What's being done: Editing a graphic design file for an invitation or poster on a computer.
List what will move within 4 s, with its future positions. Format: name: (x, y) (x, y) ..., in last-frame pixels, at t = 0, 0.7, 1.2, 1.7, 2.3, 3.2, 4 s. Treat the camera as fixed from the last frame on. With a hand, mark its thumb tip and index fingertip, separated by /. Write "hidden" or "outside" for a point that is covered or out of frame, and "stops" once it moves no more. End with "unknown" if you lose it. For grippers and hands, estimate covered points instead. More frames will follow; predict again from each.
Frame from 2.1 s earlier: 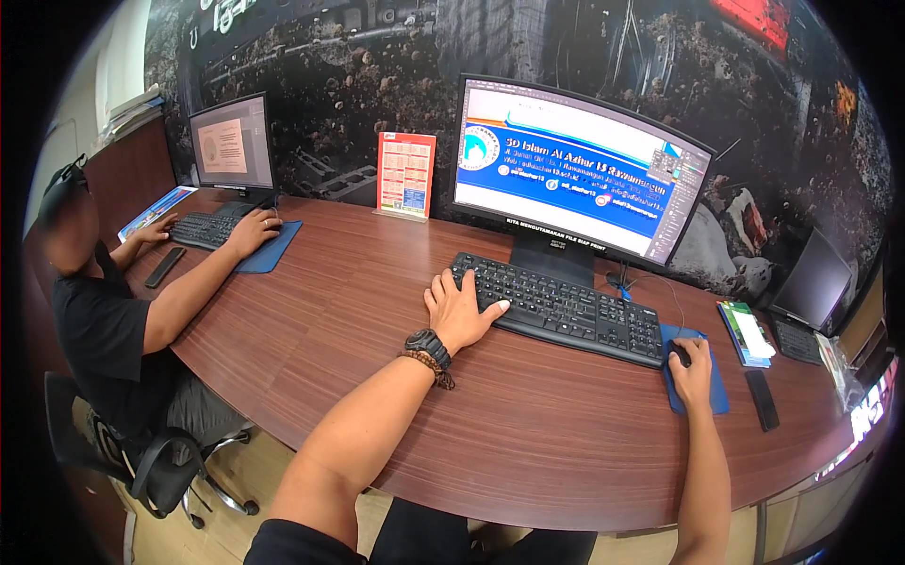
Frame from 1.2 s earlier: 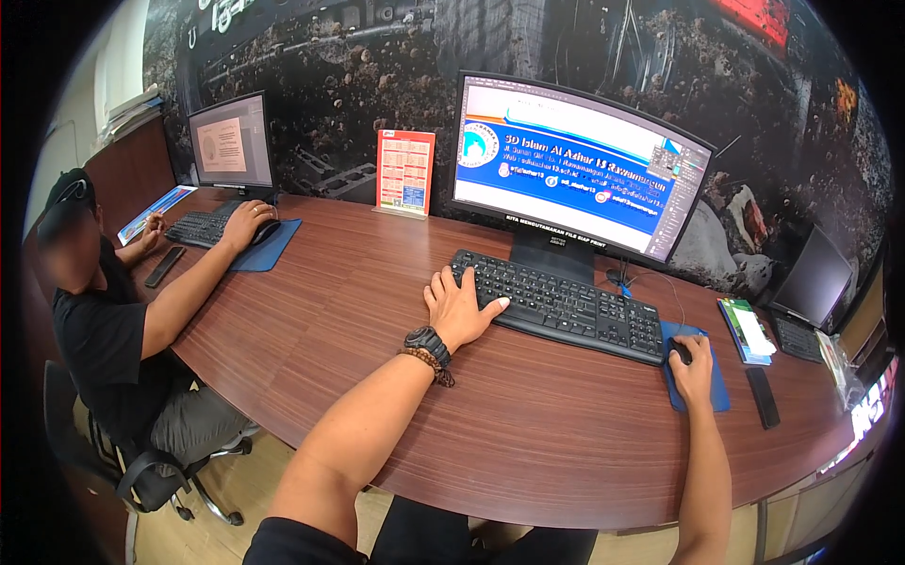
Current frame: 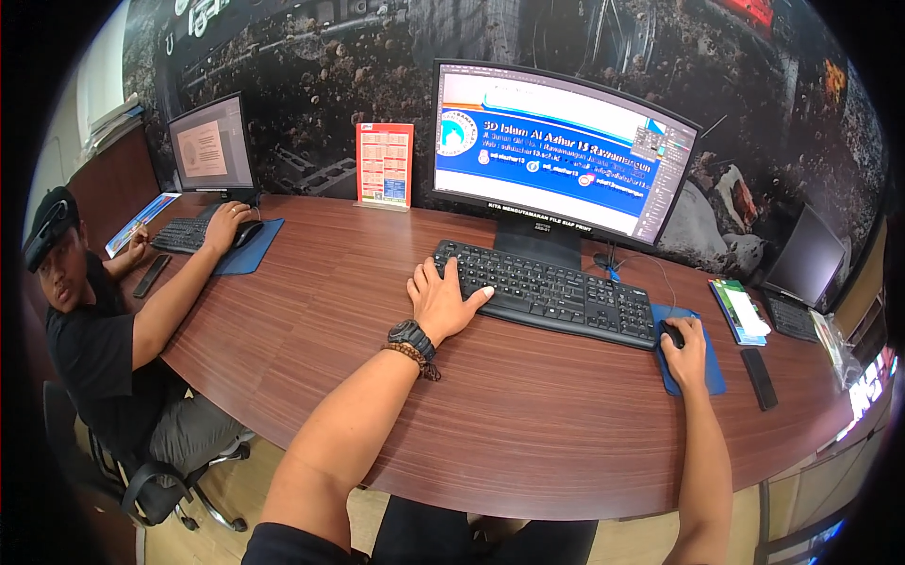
left hand: (488, 292)/(448, 259) (489, 292)/(449, 258) (488, 291)/(450, 258) (488, 292)/(450, 259) (489, 290)/(453, 258) (480, 296)/(437, 276) (483, 297)/(441, 277)

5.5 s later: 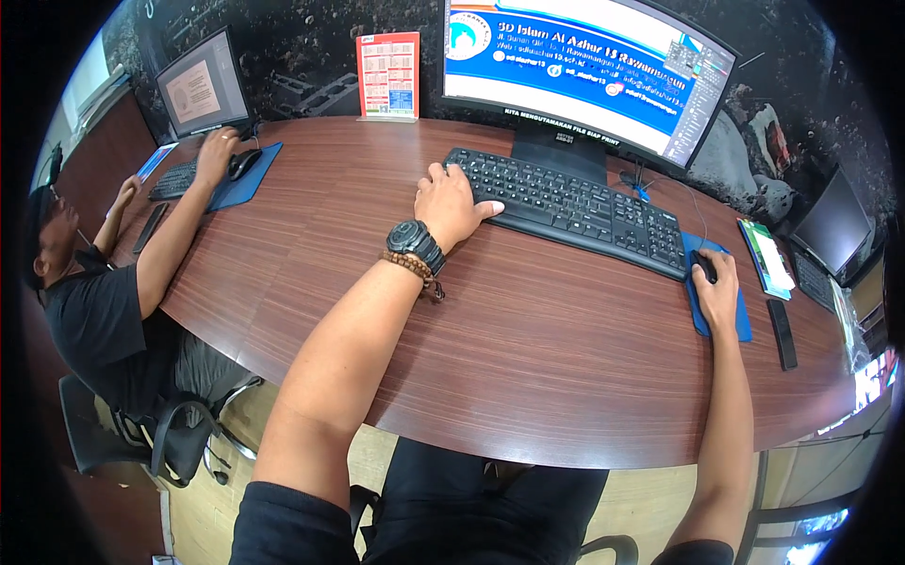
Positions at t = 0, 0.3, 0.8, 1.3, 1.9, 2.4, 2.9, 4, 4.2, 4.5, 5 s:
left hand: (497, 207)/(450, 175) (496, 208)/(449, 178) (495, 209)/(449, 179) (496, 209)/(449, 182) (496, 211)/(449, 179) (497, 210)/(450, 180) (538, 198)/(503, 177) (499, 212)/(454, 192) stops

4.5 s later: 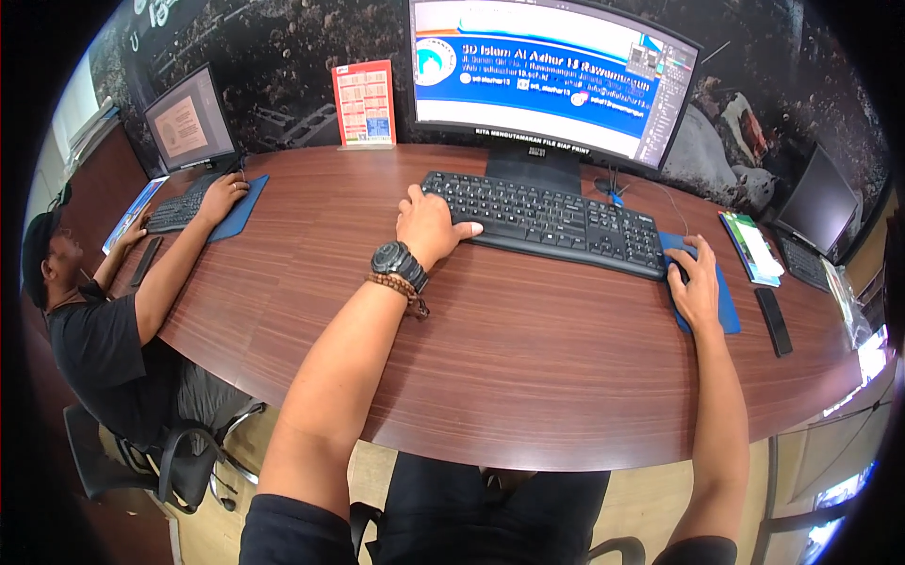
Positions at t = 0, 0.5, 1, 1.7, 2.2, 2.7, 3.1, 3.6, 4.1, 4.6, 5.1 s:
left hand: (476, 232)/(434, 215) (475, 232)/(433, 214) (474, 232)/(427, 203) (475, 231)/(426, 204) (474, 232)/(428, 205) (474, 231)/(428, 206) (471, 225)/(444, 197) (478, 221)/(455, 192) (451, 225)/(426, 201) (470, 230)/(420, 204) (474, 231)/(423, 209)

